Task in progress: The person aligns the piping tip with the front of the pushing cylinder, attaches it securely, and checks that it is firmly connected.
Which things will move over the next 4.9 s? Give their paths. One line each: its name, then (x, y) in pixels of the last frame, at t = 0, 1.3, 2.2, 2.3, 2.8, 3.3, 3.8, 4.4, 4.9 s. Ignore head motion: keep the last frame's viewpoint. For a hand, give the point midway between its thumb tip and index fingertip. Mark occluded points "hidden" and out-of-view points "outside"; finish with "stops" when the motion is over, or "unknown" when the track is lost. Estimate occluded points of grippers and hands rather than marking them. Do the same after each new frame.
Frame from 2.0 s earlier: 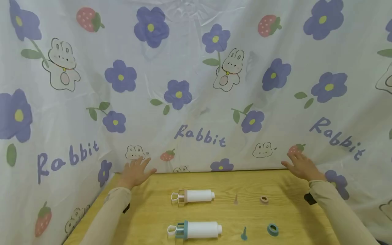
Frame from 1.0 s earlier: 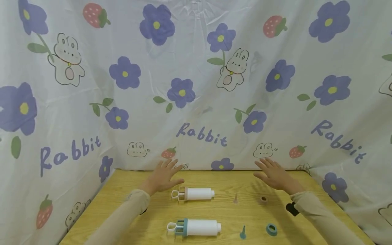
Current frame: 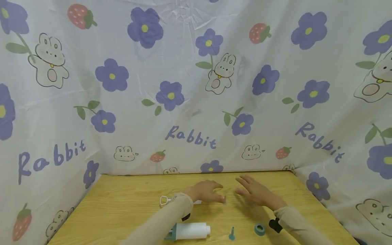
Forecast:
pink piping tip: (225, 200) (217, 196) (171, 170) (169, 169) (177, 164) (196, 168) (199, 169) (208, 168) (211, 169)
pink coupler ring: hidden (248, 197) (242, 161) (243, 160) (238, 156) (215, 166) (211, 169) (207, 168) (206, 172)
left hand: (219, 191) (211, 191) (168, 171) (165, 169) (172, 161) (188, 165) (192, 168) (200, 168) (197, 172)
right hand: (231, 182) (238, 192) (234, 161) (236, 158) (231, 152) (208, 163) (203, 166) (200, 166) (200, 169)

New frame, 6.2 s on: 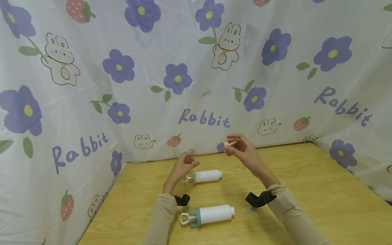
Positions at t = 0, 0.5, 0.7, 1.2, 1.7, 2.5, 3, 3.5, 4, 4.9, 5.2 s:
white piping cylinder with pink collar: (205, 176) (207, 174) (206, 176) (202, 156) (206, 150) (207, 153) (207, 152) (210, 154) stops
pink piping tip: (232, 143) (233, 143) (233, 143) (234, 144) (234, 146) (234, 149) (234, 151) hidden hidden (237, 151) (237, 151)
pink coupler ring: (226, 145) (227, 145) (227, 145) (229, 145) (228, 148) (229, 151) (228, 152) stops
left hand: (192, 157) (194, 174) (194, 176) (187, 156) (190, 150) (191, 153) (191, 152) (194, 153) stops
right hand: (221, 143) (221, 142) (221, 142) (223, 143) (221, 144) (222, 149) (221, 150) (223, 148) (224, 152) stops

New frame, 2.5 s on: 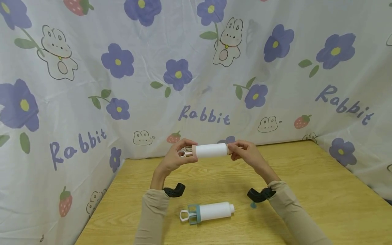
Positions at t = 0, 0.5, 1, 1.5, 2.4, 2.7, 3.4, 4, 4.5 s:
white piping cylinder with pink collar: (209, 150) (208, 150) (211, 151) (212, 153) (211, 150) (211, 152) (211, 151) (213, 154) (214, 163)
pink piping tip: (235, 147) (235, 149) hidden hidden (238, 149) (238, 149) (237, 149) (239, 151) (238, 162)
pink coupler ring: (230, 148) (229, 149) (232, 150) (232, 152) (231, 149) (232, 151) (231, 150) (233, 152) (232, 162)
left hand: (192, 151) (192, 150) (194, 151) (195, 151) (194, 150) (195, 152) (194, 151) (197, 155) (198, 164)
right hand: (223, 147) (222, 148) (223, 146) (224, 150) (225, 148) (224, 150) (223, 149) (225, 150) (225, 161)

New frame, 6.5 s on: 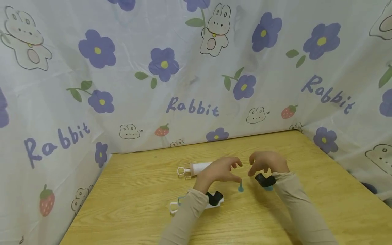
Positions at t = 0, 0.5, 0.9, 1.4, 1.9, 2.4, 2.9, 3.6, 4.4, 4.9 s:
teal piping tip: (241, 187) (240, 184) (241, 189) (230, 174) (200, 148) (192, 137) (205, 141) (219, 140) (228, 138) (224, 155)
teal coupler ring: (268, 188) hidden hidden hidden (221, 152) (223, 134) (217, 137) (215, 138) (223, 137) (220, 154)
left hand: (235, 172) (237, 186) (235, 189) (227, 178) (198, 150) (187, 135) (199, 139) (207, 136) (201, 156) (196, 189)
right hand: (244, 169) (253, 177) unknown

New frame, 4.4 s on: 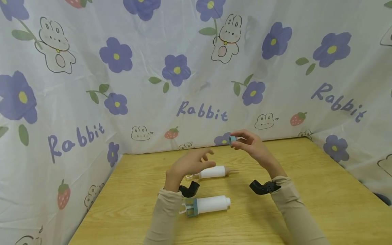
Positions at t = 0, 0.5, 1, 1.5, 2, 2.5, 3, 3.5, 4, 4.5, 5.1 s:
white piping cylinder with teal collar: (208, 205) (208, 205) (208, 202) (212, 189) (209, 167) (209, 160) (209, 162) (208, 161) (209, 162) (209, 164) (212, 169)
teal piping tip: (239, 140) (234, 156) (236, 158) (238, 160) (240, 161) hidden hidden hidden (242, 159) (241, 161) (241, 165)
teal coupler ring: (232, 140) (229, 157) (230, 181) (234, 187) (235, 163) (235, 159) (234, 160) (233, 159) (234, 160) (233, 162) (235, 166)
left hand: (210, 158) (204, 191) (202, 205) (201, 193) (203, 169) (205, 161) (204, 163) (204, 162) (204, 163) (204, 164) (206, 169)
right hand: (226, 139) (221, 157) (224, 181) (228, 186) (228, 164) (227, 155) (226, 160) (227, 161) (226, 160) (225, 163) (227, 167)

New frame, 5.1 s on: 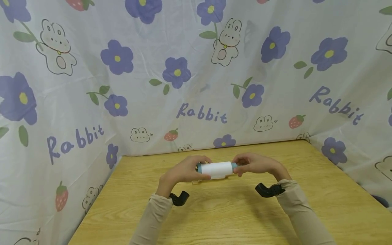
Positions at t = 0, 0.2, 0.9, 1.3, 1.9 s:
white piping cylinder with teal collar: (214, 169) (214, 170) (214, 182) (215, 193) (215, 201)
teal coupler ring: (235, 167) (235, 168) (234, 180) (235, 191) (235, 200)
left hand: (206, 171) (206, 172) (206, 183) (206, 194) (205, 202)
right hand: (226, 169) (227, 170) (228, 183) (229, 191) (230, 199)

